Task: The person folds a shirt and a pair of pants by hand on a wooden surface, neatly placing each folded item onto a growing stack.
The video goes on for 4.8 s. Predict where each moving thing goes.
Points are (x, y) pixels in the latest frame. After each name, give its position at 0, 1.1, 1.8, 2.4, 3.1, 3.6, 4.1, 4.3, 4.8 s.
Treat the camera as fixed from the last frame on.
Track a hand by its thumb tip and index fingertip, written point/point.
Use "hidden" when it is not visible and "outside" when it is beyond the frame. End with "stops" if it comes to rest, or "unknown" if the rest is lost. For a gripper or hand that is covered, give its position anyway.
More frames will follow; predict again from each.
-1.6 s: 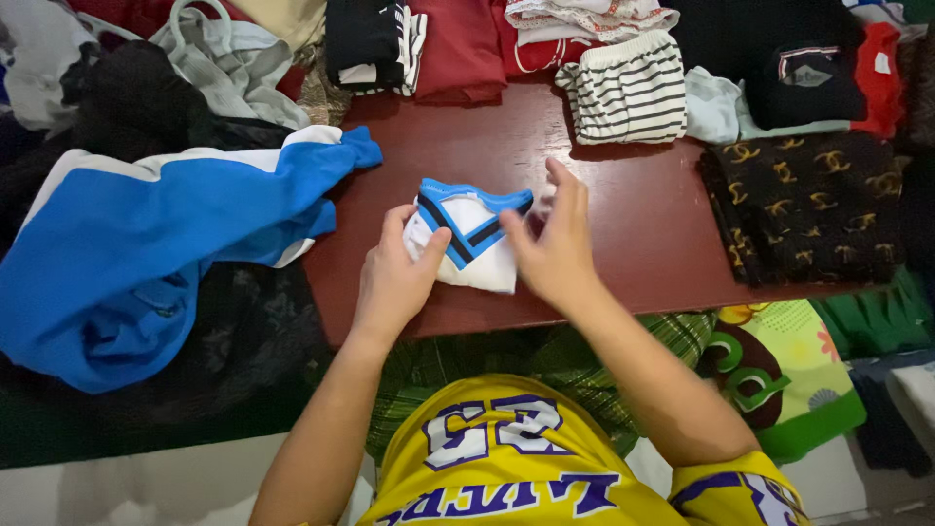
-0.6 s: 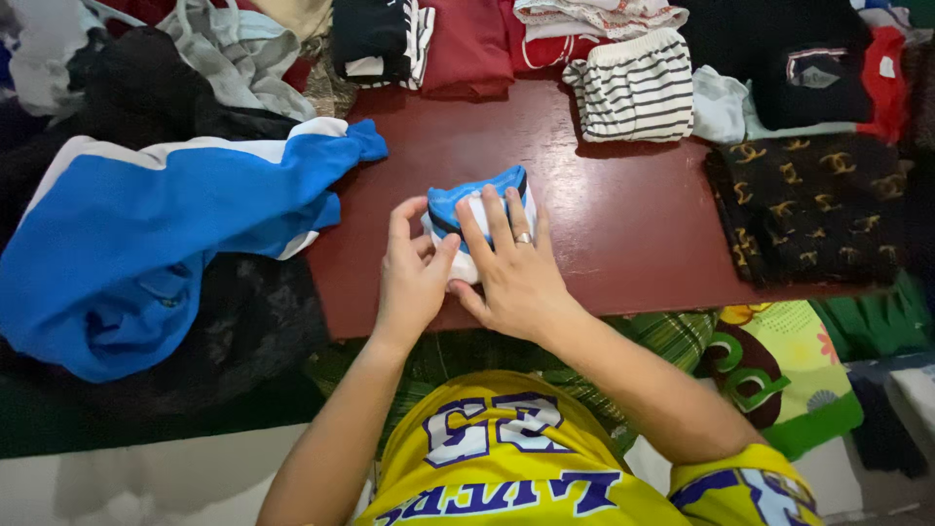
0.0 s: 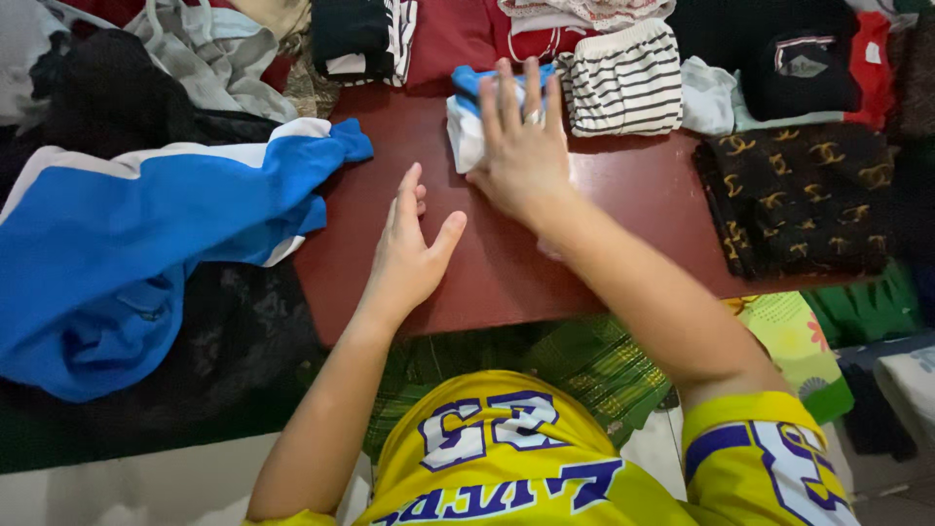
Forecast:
white shirt with blue and black V-neck: (500, 117) (528, 103) (527, 92) (526, 91) (520, 83) stops
blue pants with white side stripes: (143, 237) (143, 237) (143, 237) (143, 237) (143, 237) (154, 221) (363, 241) (419, 230) (448, 229)
left hand: (459, 219)/(408, 163) (500, 109)/(475, 96) (497, 92)/(478, 84) (495, 123)/(473, 86) (261, 231)/(227, 191) (117, 224)/(115, 213) (416, 269)/(390, 217) (414, 282)/(373, 214) (382, 288)/(373, 229)
right hand: (467, 181)/(483, 85) (519, 164)/(523, 85) (531, 132)/(519, 75) (517, 128)/(523, 66) (442, 256)/(437, 203) (440, 259)/(436, 206) (512, 238)/(489, 207) (553, 222)/(548, 190) (501, 249)/(485, 207)

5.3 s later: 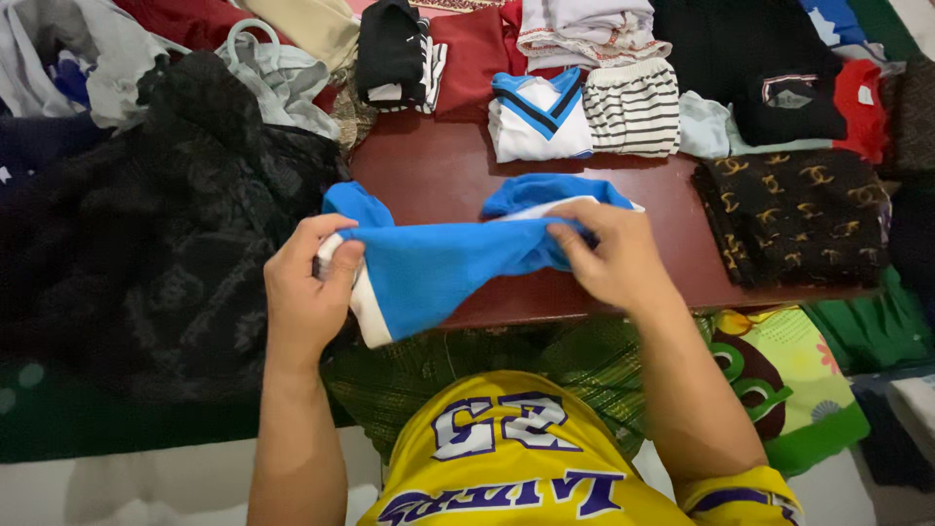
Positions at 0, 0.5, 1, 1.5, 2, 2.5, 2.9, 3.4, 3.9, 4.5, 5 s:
blue pants with white side stripes: (467, 256) (504, 241) (504, 240) (472, 291) (497, 275) (494, 273) (488, 273) (495, 254) (495, 219) (492, 258) (493, 275)
left hand: (360, 243)/(349, 223) (450, 239)/(441, 220) (467, 280)/(461, 237) (453, 270)/(441, 241) (477, 273)/(467, 236) (408, 262)/(429, 249) (410, 193)/(429, 192) (428, 204)/(427, 198) (378, 144)/(313, 83) (503, 111)/(477, 123) (496, 182)/(479, 159)
right hand: (554, 229)/(551, 216) (448, 328)/(455, 252) (492, 264)/(492, 232) (507, 242)/(517, 195) (512, 246)/(513, 211) (583, 209)/(575, 174) (577, 195)/(554, 194) (569, 152)/(579, 144) (661, 105)/(662, 90) (522, 145)/(558, 96) (529, 174)/(534, 134)

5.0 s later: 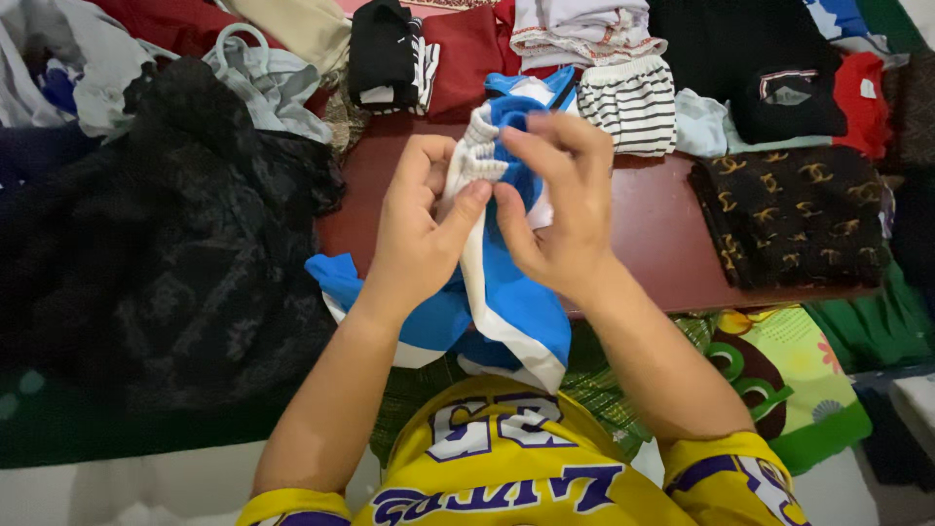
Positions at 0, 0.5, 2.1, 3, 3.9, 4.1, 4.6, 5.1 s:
blue pants with white side stripes: (485, 278) (480, 283) (600, 195) (549, 284) (526, 284) (521, 283) (528, 299) (523, 292)
left hand: (484, 185)/(467, 162) (457, 191)/(462, 209) (504, 293)/(521, 253) (393, 281)/(387, 257) (419, 353)/(397, 339) (479, 353)/(457, 314) (414, 331)/(405, 308) (357, 316)/(343, 309)
right hand: (516, 176)/(519, 136) (493, 195)/(511, 178) outside (685, 232)/(741, 201) (559, 256)/(547, 255) (547, 241)/(535, 238) (568, 194)/(552, 196) (553, 227)/(561, 225)

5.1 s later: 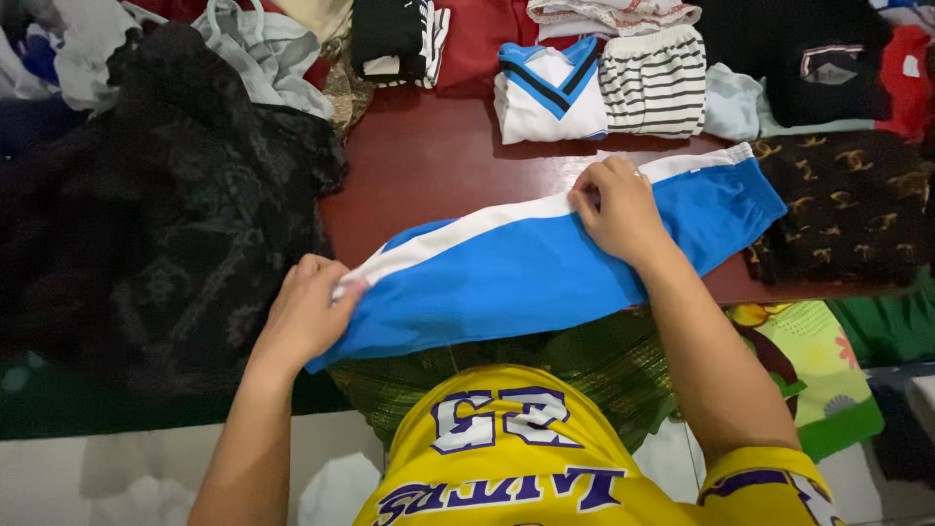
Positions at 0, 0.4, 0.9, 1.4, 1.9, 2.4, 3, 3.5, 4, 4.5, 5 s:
blue pants with white side stripes: (538, 266) (533, 265) (550, 250) (471, 249) (509, 231) (512, 244) (514, 234) (503, 253) (516, 246) (500, 230) (523, 196)
left hand: (363, 288)/(348, 280) (370, 309)/(367, 302) (355, 289)/(361, 248) (290, 278)/(257, 231) (515, 303)/(500, 237) (500, 312)/(500, 276) (513, 335)/(521, 304) (485, 298)/(469, 263) (477, 313)/(441, 258) (512, 346)/(477, 275) (529, 280)/(535, 231)
right hand: (572, 196)/(581, 194) (564, 193)/(566, 180) (413, 345)/(392, 251) (391, 295)/(371, 273) (559, 226)/(543, 208) (582, 187)/(581, 170) (567, 188)/(572, 171) (531, 212)/(535, 155) (523, 224)/(528, 159) (507, 339)/(481, 247) (538, 252)/(528, 229)

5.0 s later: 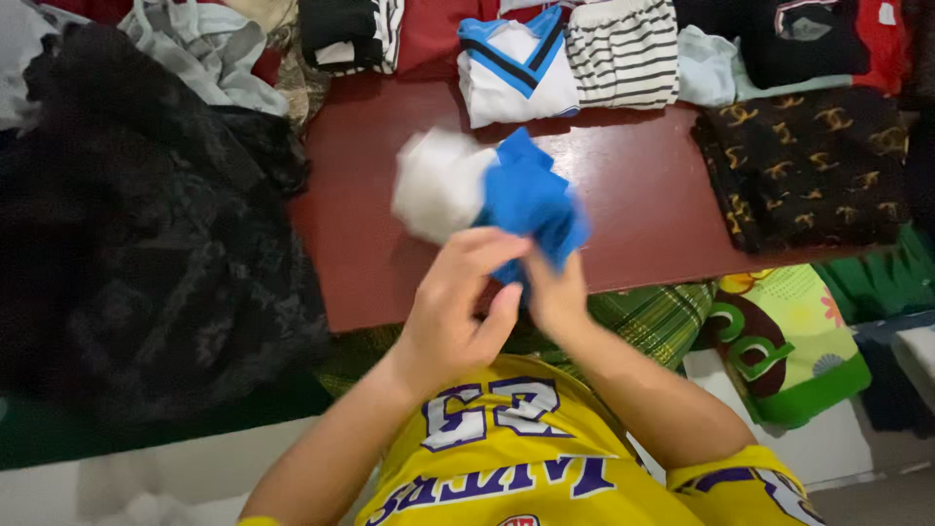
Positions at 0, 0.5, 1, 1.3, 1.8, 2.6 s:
blue pants with white side stripes: (494, 193) (532, 207) (542, 204) (537, 209) (533, 206) (515, 283)
left hand: (502, 283)/(503, 233) (553, 255)/(535, 165) (498, 193)/(467, 158) (483, 181)/(467, 169) (475, 213)/(468, 230) (470, 267)/(452, 222)
right hand: (516, 248)/(506, 224) (561, 212)/(554, 196) (535, 209)/(540, 146) (553, 170)/(564, 131) (517, 181)/(530, 132) (494, 270)/(510, 216)

